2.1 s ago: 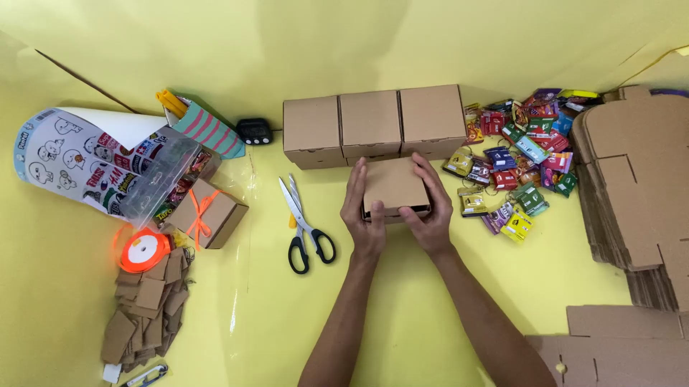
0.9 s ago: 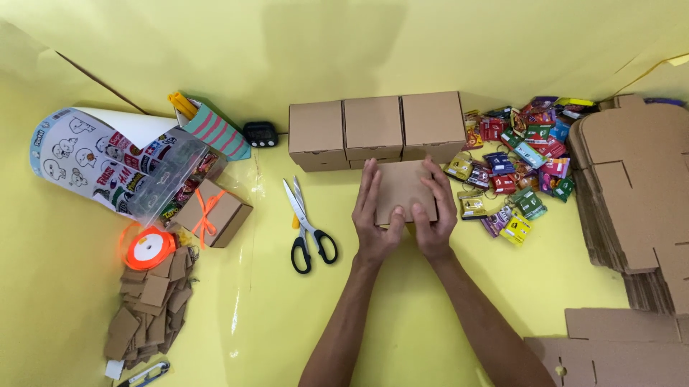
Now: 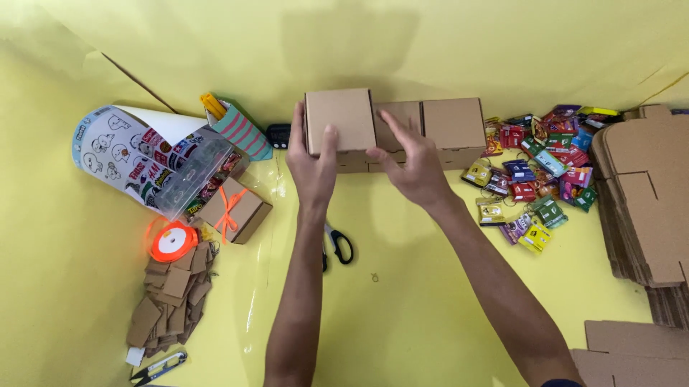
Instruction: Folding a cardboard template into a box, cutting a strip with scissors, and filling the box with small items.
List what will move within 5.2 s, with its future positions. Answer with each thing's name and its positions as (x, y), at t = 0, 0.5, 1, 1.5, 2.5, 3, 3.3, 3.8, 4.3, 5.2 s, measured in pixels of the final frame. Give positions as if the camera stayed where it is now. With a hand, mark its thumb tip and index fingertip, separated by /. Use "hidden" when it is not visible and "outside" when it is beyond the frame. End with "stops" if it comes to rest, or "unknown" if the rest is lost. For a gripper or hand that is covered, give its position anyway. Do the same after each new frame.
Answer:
foldable cardboard box template: (652, 196) (652, 196) (652, 196) (652, 196) (652, 196) (652, 196) outside outside outside (469, 185)
left hand: (334, 129)/(302, 103) (328, 116)/(306, 100) (322, 118)/(305, 106) (308, 120)/(293, 110) (532, 214)/(539, 205) (632, 233)/(632, 226) (677, 228)/(641, 221) (633, 223)/(620, 222) (654, 198)/(646, 181) (422, 195)/(428, 168)
right hand: (369, 152)/(381, 111) (354, 138)/(360, 115) (354, 147)/(358, 115) (374, 143)/(366, 119) (571, 187)/(561, 182) (645, 201)/(636, 190) (650, 206)/(640, 197) (656, 204)/(646, 194) outside/(677, 186) (498, 213)/(516, 177)

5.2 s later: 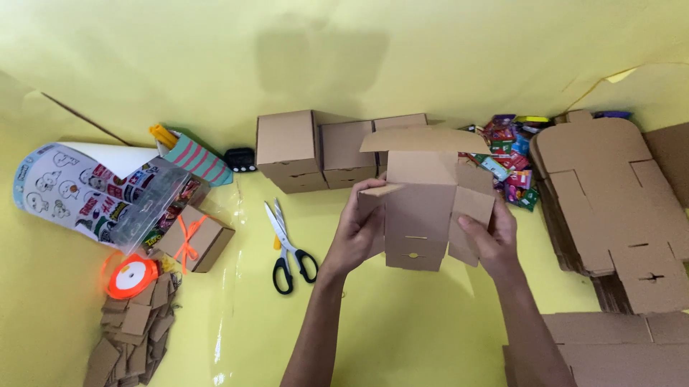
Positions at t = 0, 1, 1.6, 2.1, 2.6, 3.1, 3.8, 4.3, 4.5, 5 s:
foldable cardboard box template: (420, 199) (383, 207) (370, 182) (379, 181) (373, 178) (381, 196) (380, 207) (390, 207) stops
left hand: (381, 210)/(384, 185) (370, 198)/(368, 187) (340, 183)/(344, 166) (357, 201)/(358, 164) (371, 218)/(344, 159) (379, 240)/(358, 187) (371, 245)/(352, 196) (380, 249)/(362, 205) (377, 248)/(360, 204) (387, 264)/(363, 210)
right hand: (453, 224)/(466, 189) (421, 183)/(437, 178) (423, 242)/(423, 146) (406, 238)/(417, 150) (421, 223)/(422, 171) (414, 237)/(412, 210) (417, 252)/(397, 249) (421, 260)/(438, 229) (414, 263)/(446, 215) (422, 251)/(419, 225)

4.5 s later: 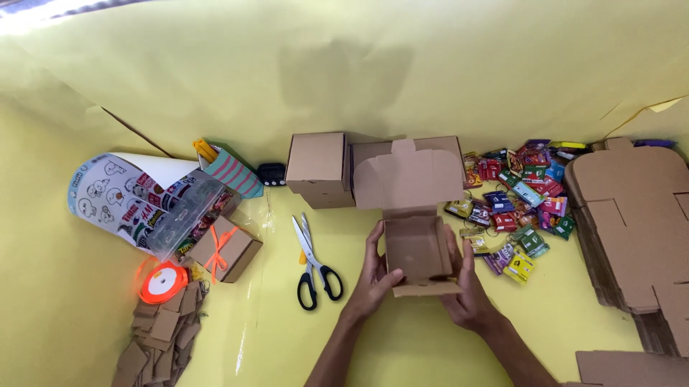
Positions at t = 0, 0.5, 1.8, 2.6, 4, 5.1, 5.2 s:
foldable cardboard box template: (413, 230) (412, 229) (413, 229) (422, 246) (398, 226) (398, 219) (398, 219)
left hand: (401, 269)/(383, 224) (412, 286)/(387, 230) (414, 276)/(379, 227) (354, 236)/(333, 218) (368, 224)/(368, 212) (300, 233)/(301, 228) (296, 242)/(296, 237)
right hand: (439, 285)/(471, 237) (446, 273)/(442, 246) (430, 274)/(444, 232) (436, 221)/(439, 217) (418, 215)/(418, 207) (358, 247)/(356, 250) (332, 258)/(332, 260)

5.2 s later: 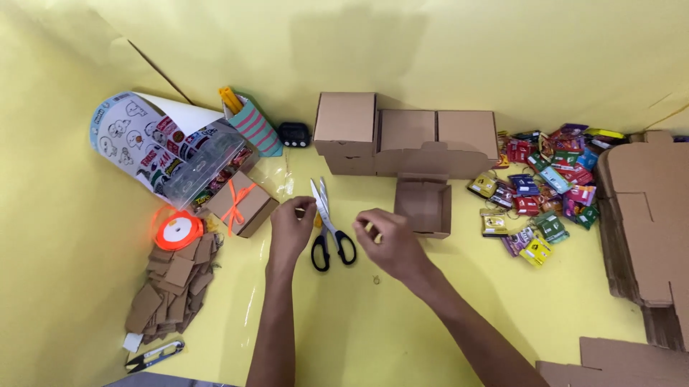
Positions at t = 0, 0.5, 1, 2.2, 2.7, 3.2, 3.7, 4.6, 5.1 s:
black-handled scissors: (327, 225) (327, 224) (342, 222) (437, 207) (445, 187) (455, 197) (430, 229) (426, 236) (423, 243)
small yellow-orange strip: hidden (318, 218) (317, 207) (403, 196) (428, 212) (391, 204) (397, 200) (408, 210) (406, 217)
left hand: (315, 206)/(316, 200) (321, 224)/(316, 218) (316, 212)/(321, 207) (402, 199)/(406, 194) (429, 222)/(431, 208) (390, 210)/(394, 202) (396, 203)/(403, 199) (403, 213)/(408, 212) (404, 219)/(409, 218)
right hand: (354, 224)/(354, 226) (315, 252)/(346, 237) (354, 240)/(361, 242) (431, 244)/(438, 206) (431, 213)/(444, 188) (444, 228)/(460, 200) (421, 267)/(425, 232) (425, 262)/(419, 242) (420, 266)/(415, 258)

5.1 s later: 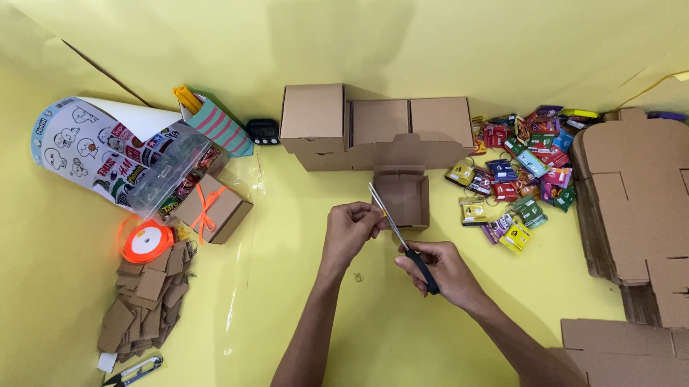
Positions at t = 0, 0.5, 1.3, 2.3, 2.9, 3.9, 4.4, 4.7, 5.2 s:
small yellow-orange strip: (382, 214) (373, 203) (380, 210) (382, 216) (378, 217) (373, 207) (379, 211) stops
left hand: (380, 216)/(385, 213) (367, 205)/(375, 205) (374, 212)/(380, 212) (378, 215)/(385, 215) (375, 217)/(380, 218) (367, 209)/(375, 204) (374, 209)/(381, 211) stops
right hand: (399, 262)/(394, 254) (401, 261)/(398, 249) (394, 263)/(390, 248) (391, 262)/(400, 278) (390, 266)/(394, 271) (387, 263)/(390, 257) (388, 261)/(386, 245) (389, 260)/(385, 249) (385, 256)/(388, 257)

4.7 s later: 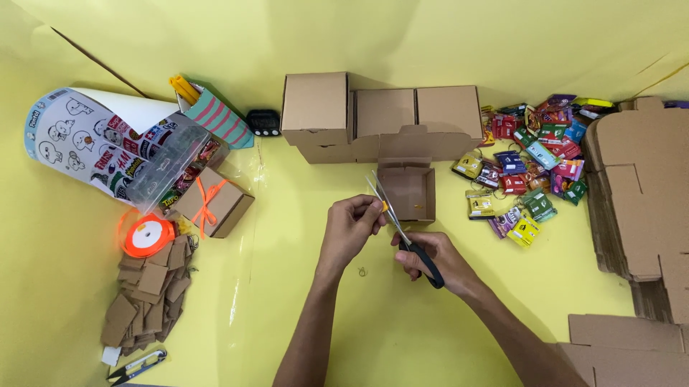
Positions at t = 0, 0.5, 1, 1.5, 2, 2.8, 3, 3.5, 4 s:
right hand: (393, 256)/(389, 245) (389, 252)/(392, 253) (392, 253)/(397, 260) (389, 261)/(390, 248) (388, 255)/(390, 251) (389, 258)/(395, 269) (391, 259)/(394, 263) (389, 260)/(388, 248) (389, 254)/(391, 250)

